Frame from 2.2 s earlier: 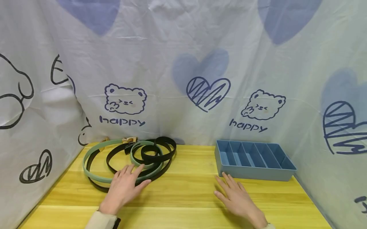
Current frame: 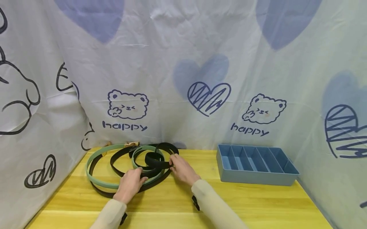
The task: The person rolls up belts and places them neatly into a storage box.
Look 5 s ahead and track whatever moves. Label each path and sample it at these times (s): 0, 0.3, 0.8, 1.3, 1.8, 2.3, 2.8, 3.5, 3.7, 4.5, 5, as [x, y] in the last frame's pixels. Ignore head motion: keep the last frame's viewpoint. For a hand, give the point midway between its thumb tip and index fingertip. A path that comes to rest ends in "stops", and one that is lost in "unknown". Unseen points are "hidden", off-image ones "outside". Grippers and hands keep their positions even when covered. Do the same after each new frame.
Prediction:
black belt with dark buckle: [153, 162] [152, 155] [162, 143] [170, 136] [176, 128] [183, 145] [184, 164] [187, 166] [189, 165] [199, 171] [184, 174]
green belt with gold buckle: [125, 166] [125, 166] [125, 166] [125, 166] [125, 166] [125, 166] [125, 166] [126, 166] [122, 164] [111, 164] [110, 165]
dark brown belt with gold buckle: [131, 175] [131, 175] [131, 175] [131, 175] [131, 175] [131, 175] [131, 175] [131, 175] [127, 172] [115, 170] [114, 170]
left hand: [146, 173] [143, 168] [138, 159] [148, 143] [160, 133] [170, 153] [175, 174] [157, 168] [146, 170] [137, 166] [177, 183]
right hand: [169, 162] [171, 156] [180, 151] [186, 149] [191, 142] [200, 155] [194, 164] [195, 170] [198, 172] [209, 178] [200, 179]

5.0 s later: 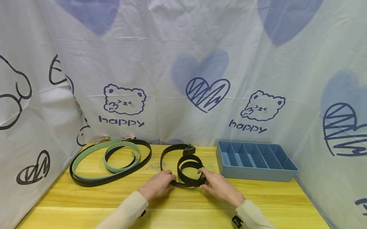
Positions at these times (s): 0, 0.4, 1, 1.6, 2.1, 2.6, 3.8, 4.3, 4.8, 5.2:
black belt with dark buckle: [181, 170] [178, 171] [185, 166] [186, 162] [190, 163] [188, 162] [170, 181] [170, 185] [170, 180] [170, 172]
left hand: [174, 180] [162, 177] [152, 172] [161, 176] [175, 175] [160, 150] [148, 147] [144, 157] [173, 193] [153, 181]
right hand: [197, 176] [199, 181] [207, 170] [203, 148] [210, 145] [215, 144] [213, 160] [208, 169] [212, 170] [206, 175]

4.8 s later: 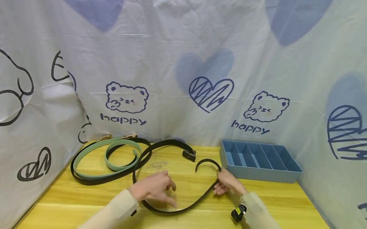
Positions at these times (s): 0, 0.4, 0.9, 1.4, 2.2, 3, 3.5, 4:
black belt with dark buckle: [171, 179] [171, 171] [169, 170] [166, 168] [165, 169] [165, 167] stops
left hand: [174, 193] [155, 180] [156, 183] [187, 191] [182, 187] [181, 185] [180, 182] [194, 185]
right hand: [214, 170] [208, 175] [204, 169] [202, 170] [202, 175] [199, 172] [200, 176] [195, 175]

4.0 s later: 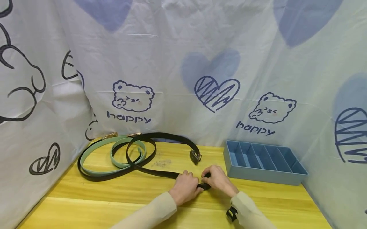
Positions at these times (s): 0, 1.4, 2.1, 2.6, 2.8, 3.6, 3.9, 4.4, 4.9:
left hand: [197, 184] [199, 180] [199, 182] [199, 179] [198, 177] [199, 179] [200, 178] [199, 174] [197, 176]
right hand: [199, 175] [193, 168] [198, 175] [202, 178] [203, 177] [204, 174] [201, 177] [199, 179] [199, 179]

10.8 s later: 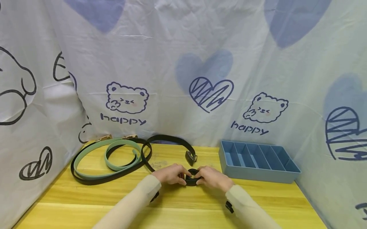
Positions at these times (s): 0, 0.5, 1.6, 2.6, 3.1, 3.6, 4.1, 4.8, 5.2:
black belt with dark buckle: [170, 162] [172, 162] [174, 162] [177, 164] [179, 163] [180, 163] [181, 163] stops
left hand: [188, 177] [189, 176] [191, 177] [191, 179] [193, 181] stops

